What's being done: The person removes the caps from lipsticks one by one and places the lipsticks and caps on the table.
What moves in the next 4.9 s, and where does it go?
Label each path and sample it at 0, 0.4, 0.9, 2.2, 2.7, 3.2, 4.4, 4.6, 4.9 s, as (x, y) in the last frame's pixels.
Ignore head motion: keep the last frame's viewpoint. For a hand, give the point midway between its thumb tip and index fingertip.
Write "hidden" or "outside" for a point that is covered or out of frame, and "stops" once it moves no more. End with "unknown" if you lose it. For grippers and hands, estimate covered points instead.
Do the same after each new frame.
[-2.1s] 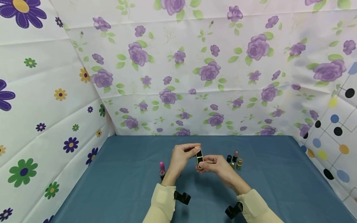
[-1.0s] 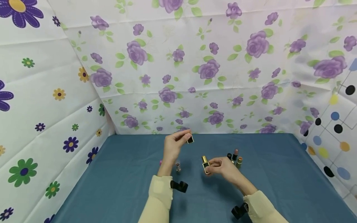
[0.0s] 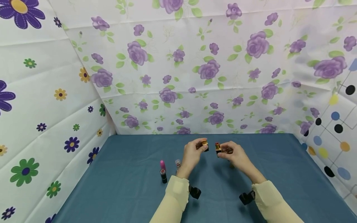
square black and gold cap: (205, 146) (209, 149) (209, 153) (211, 156) stops
left hand: (205, 141) (209, 146) (209, 150) (210, 152) (208, 152) (209, 148) (194, 147) (191, 148) (188, 153)
right hand: (215, 149) (217, 146) (216, 150) (215, 151) (217, 148) (217, 147) (207, 142) (204, 146) (201, 149)

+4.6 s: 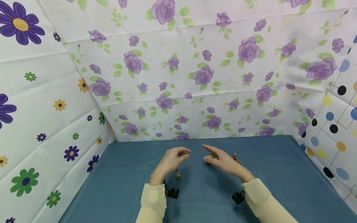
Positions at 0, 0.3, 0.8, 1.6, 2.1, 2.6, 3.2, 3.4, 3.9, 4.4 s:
silver lipstick: (177, 175) (177, 175) (177, 175) (177, 174) (177, 174) (180, 175) (184, 174) (185, 173) (190, 170) (192, 166)
clear lipstick cap: hidden hidden hidden (176, 168) (177, 168) (179, 169) (182, 168) (183, 167) (189, 163) (192, 159)
left hand: (188, 152) (186, 158) (184, 167) (180, 168) (180, 168) (179, 164) (183, 160) (185, 158) (190, 150) (192, 148)
right hand: (201, 150) (198, 153) (196, 158) (189, 164) (185, 168) (182, 169) (182, 167) (182, 167) (185, 165) (188, 162)

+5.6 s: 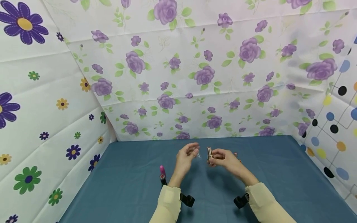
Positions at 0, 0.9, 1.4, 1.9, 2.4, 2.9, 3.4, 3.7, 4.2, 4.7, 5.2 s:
silver lipstick: (210, 156) (218, 159) (217, 162) (218, 165) stops
clear lipstick cap: (197, 154) (212, 160) (211, 167) stops
left hand: (196, 145) (210, 157) (210, 160) (212, 162) (212, 161) (211, 156) (208, 152) (205, 151) (196, 147) (186, 146) (177, 148)
right hand: (206, 155) (214, 162) (214, 162) (215, 164) (216, 162) (215, 150) (211, 145) (208, 146) (204, 146) (202, 147) (197, 150)

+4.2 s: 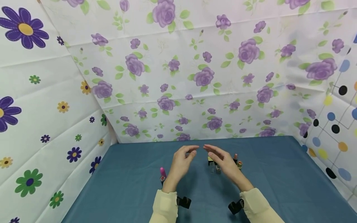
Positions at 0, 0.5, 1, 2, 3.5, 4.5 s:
pink lipstick: (163, 175) (163, 175) (163, 175) (163, 175) (170, 170) (182, 171)
pink lipstick cap: (162, 170) (162, 170) (162, 170) (162, 170) (168, 164) (180, 163)
left hand: (196, 148) (186, 147) (177, 149) (167, 161) (169, 159) (182, 155)
right hand: (204, 147) (202, 148) (197, 151) (191, 158) (184, 162) (181, 164)

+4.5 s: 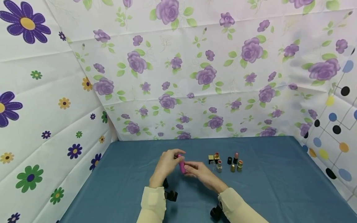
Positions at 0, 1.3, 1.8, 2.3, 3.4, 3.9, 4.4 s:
pink lipstick: (183, 170) (194, 165) (195, 167) (197, 171) (208, 156) (214, 161) (221, 169)
pink lipstick cap: (181, 162) (193, 155) (193, 158) (183, 148) (196, 159) (204, 163) (209, 169)
left hand: (183, 154) (194, 147) (194, 148) (185, 141) (197, 152) (205, 158) (210, 165)
right hand: (181, 162) (190, 160) (191, 163) (194, 166) (204, 155) (210, 158) (215, 168)

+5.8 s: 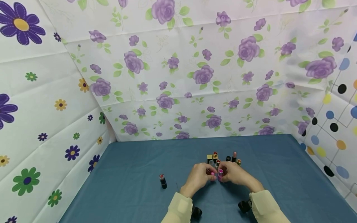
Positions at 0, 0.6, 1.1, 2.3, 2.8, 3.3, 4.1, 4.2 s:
left hand: (214, 174) (214, 174) (212, 169) (196, 152) (179, 152) (172, 165) (167, 176) (166, 177)
right hand: (216, 176) (216, 175) (216, 171) (206, 152) (196, 157) (187, 163) (181, 170) unknown

